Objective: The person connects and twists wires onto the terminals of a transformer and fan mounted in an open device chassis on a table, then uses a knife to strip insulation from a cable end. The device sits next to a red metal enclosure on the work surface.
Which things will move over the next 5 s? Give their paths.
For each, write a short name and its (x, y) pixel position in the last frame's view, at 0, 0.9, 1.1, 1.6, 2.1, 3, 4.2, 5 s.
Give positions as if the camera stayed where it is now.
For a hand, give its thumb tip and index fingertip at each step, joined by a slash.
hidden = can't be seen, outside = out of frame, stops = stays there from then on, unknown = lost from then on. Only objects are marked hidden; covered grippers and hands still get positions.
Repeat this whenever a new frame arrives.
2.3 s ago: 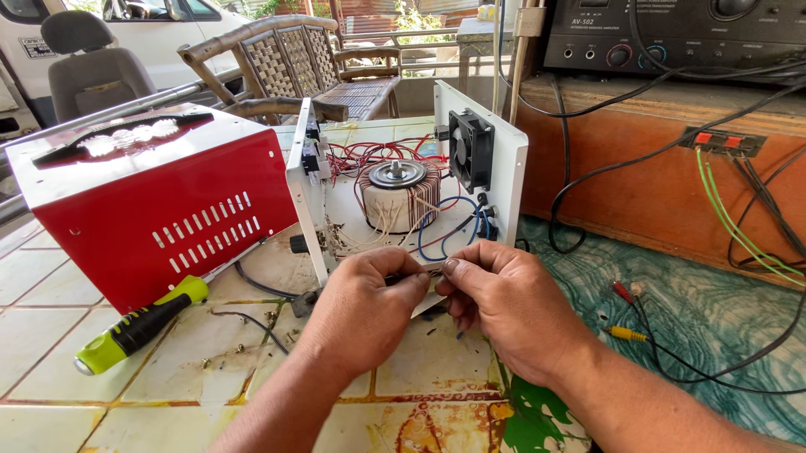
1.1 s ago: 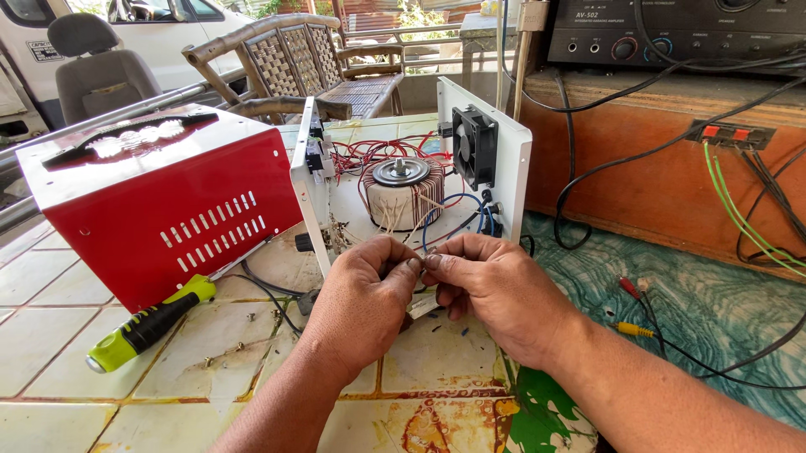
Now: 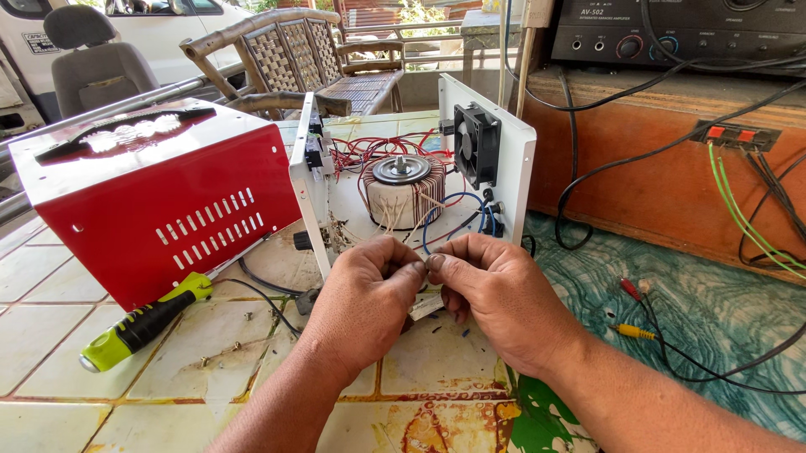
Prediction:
thin black wire: (277, 311) (219, 347) (218, 347) (230, 353) (235, 351) (214, 347) (274, 322) (282, 291)
black cable with gray connector: (310, 301) (355, 288) (354, 292) (360, 269) (347, 261) (353, 283) (415, 305) (416, 302)
left hand: (421, 265)/(419, 278) (344, 241)/(343, 249) (338, 239)/(334, 246) (348, 250)/(340, 253) (323, 233)/(314, 237) (333, 251)/(335, 260) (400, 268)/(399, 269) (406, 253)/(399, 253)
right hand: (436, 262)/(428, 273) (392, 279)/(381, 258) (391, 278)/(376, 254) (388, 259)/(387, 238) (411, 259)/(410, 222) (411, 247)/(406, 238) (427, 266)/(411, 263) (450, 248)/(436, 251)

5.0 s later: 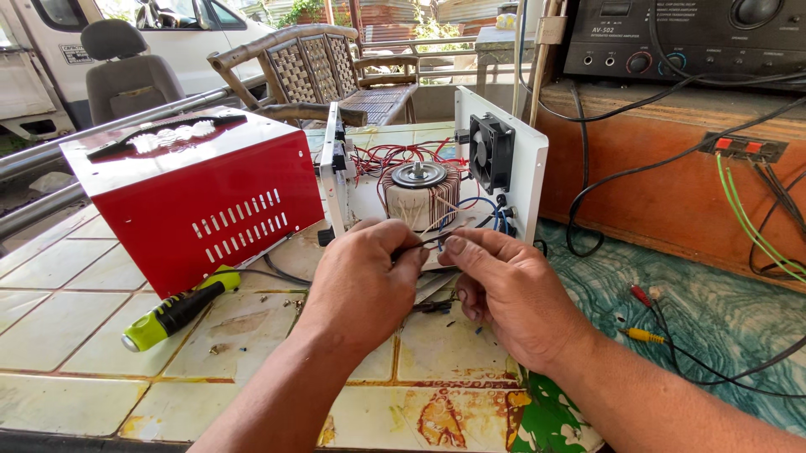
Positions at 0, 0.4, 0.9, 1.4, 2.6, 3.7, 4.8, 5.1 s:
wooden-handled knife: (419, 297) (419, 297) (406, 303) (401, 300) (404, 265) (426, 237) (461, 255) (460, 253)
thin black wire: (302, 283) (455, 267) (493, 381) (498, 381) (478, 367) (475, 380) (480, 368) (479, 367)
black cable with gray connector: (432, 272) (432, 272) (432, 272) (432, 272) (423, 294) (507, 348) (513, 356) (518, 356)
left hand: (419, 250)/(412, 250) (413, 265)/(409, 276) (402, 319)/(385, 293) (391, 320)/(374, 311) (387, 308)/(384, 300) (426, 251)/(421, 270) (455, 277)/(441, 238) (453, 275)/(441, 237)
right hand: (460, 246)/(447, 249) (512, 217)/(493, 217) (469, 263)/(452, 257) (463, 263)/(451, 267) (430, 293)/(436, 267) (458, 241)/(470, 252) (463, 250)/(461, 271) (468, 251)/(464, 269)

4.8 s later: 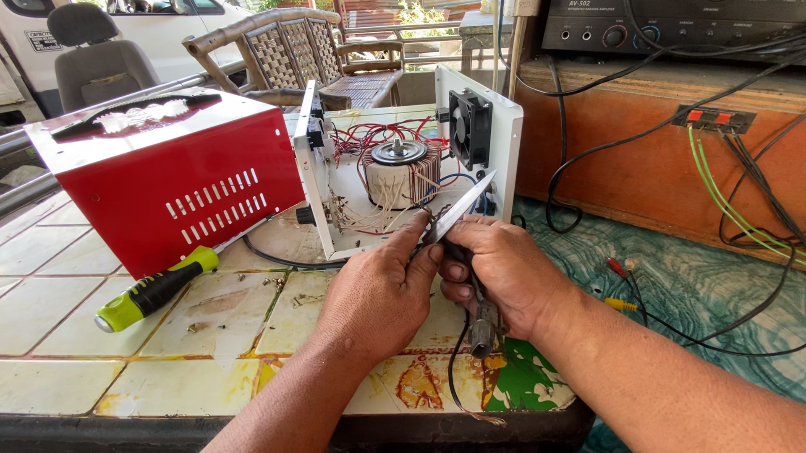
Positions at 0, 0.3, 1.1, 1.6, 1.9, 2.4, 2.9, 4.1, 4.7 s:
wooden-handled knife: (441, 226) (439, 224) (438, 230) (434, 230) (436, 229) (435, 230) (364, 201) (354, 201) hidden
black cable with gray connector: (479, 302) (483, 302) (490, 304) (499, 301) (494, 302) (499, 304) (496, 303) (482, 323) (474, 289)
left hand: (435, 248)/(422, 213) (433, 247)/(422, 212) (424, 257)/(427, 219) (423, 255)/(424, 219) (425, 250)/(425, 221) (421, 251)/(420, 221) (403, 211)/(403, 215) (395, 221)/(397, 230) (402, 203)/(411, 234)
right hand: (444, 223)/(442, 244) (449, 225)/(445, 242) (445, 229)/(448, 249) (449, 225)/(455, 242) (446, 229)/(451, 246) (449, 230)/(457, 247) (450, 230)/(451, 251) (415, 255)/(407, 240) (434, 224)/(424, 221)

